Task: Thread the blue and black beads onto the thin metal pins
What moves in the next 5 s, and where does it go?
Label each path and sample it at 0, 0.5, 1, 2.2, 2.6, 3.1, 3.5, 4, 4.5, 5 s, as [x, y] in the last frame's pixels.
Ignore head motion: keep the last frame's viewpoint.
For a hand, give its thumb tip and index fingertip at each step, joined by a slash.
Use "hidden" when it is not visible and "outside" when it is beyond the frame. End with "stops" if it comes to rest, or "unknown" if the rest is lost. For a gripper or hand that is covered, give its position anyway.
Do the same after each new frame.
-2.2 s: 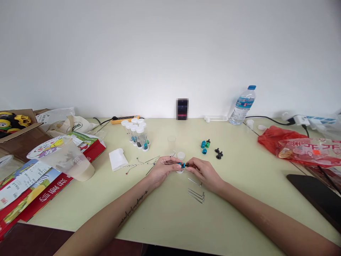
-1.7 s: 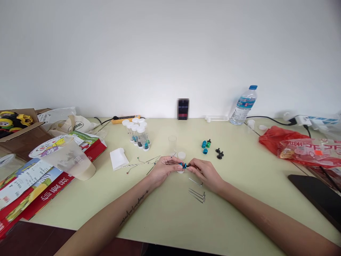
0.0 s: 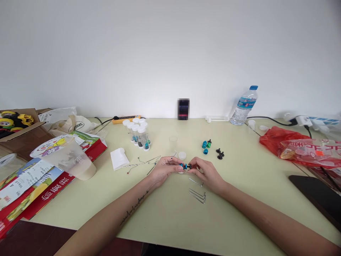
right hand: [190, 167]/[191, 169] [188, 168]/[188, 165] [190, 166]/[188, 167] [189, 166]/[188, 168] [190, 165]/[189, 165] [190, 166]/[187, 165] [191, 164]/[190, 170] [190, 165]/[191, 170] [189, 166]/[189, 165] [188, 167]/[187, 162]

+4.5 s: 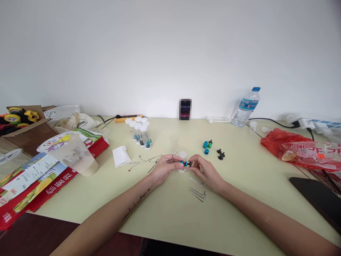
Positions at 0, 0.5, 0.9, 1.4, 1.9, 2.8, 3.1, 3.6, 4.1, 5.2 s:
right hand: [190, 165]/[190, 165] [189, 166]/[188, 161] [190, 165]/[189, 160] [191, 164]/[188, 163] [191, 163]/[189, 163] [190, 164]/[190, 162] [191, 162]/[190, 167] [191, 164]/[192, 169] [190, 166]/[193, 170] [190, 166]/[194, 171]

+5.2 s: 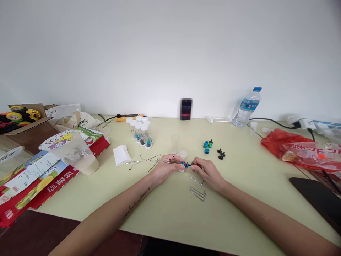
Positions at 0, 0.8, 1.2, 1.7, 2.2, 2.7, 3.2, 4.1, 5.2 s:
right hand: [190, 165]/[195, 170] [190, 165]/[192, 168] [190, 166]/[192, 166] [196, 160]/[190, 161] [196, 161]/[190, 163] [192, 162]/[191, 166] [193, 161]/[194, 171] [195, 161]/[191, 166] [191, 164]/[192, 170]

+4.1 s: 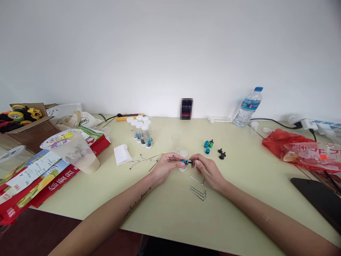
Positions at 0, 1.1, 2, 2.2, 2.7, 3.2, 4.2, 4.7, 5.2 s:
right hand: [195, 161]/[191, 165] [192, 164]/[193, 170] [191, 165]/[192, 169] [191, 164]/[193, 169] [192, 165]/[192, 165] [191, 165]/[193, 167] [197, 161]/[192, 165] [195, 161]/[195, 175] [199, 160]/[191, 163]

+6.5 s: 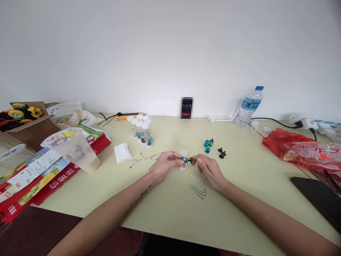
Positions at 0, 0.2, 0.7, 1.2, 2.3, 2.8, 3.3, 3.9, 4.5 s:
right hand: [199, 159]/[190, 161] [199, 159]/[189, 157] [196, 160]/[193, 168] [192, 163]/[191, 164] [193, 162]/[191, 162] [191, 163]/[193, 168] [192, 163]/[192, 167] [191, 164]/[192, 167] [191, 164]/[193, 164]

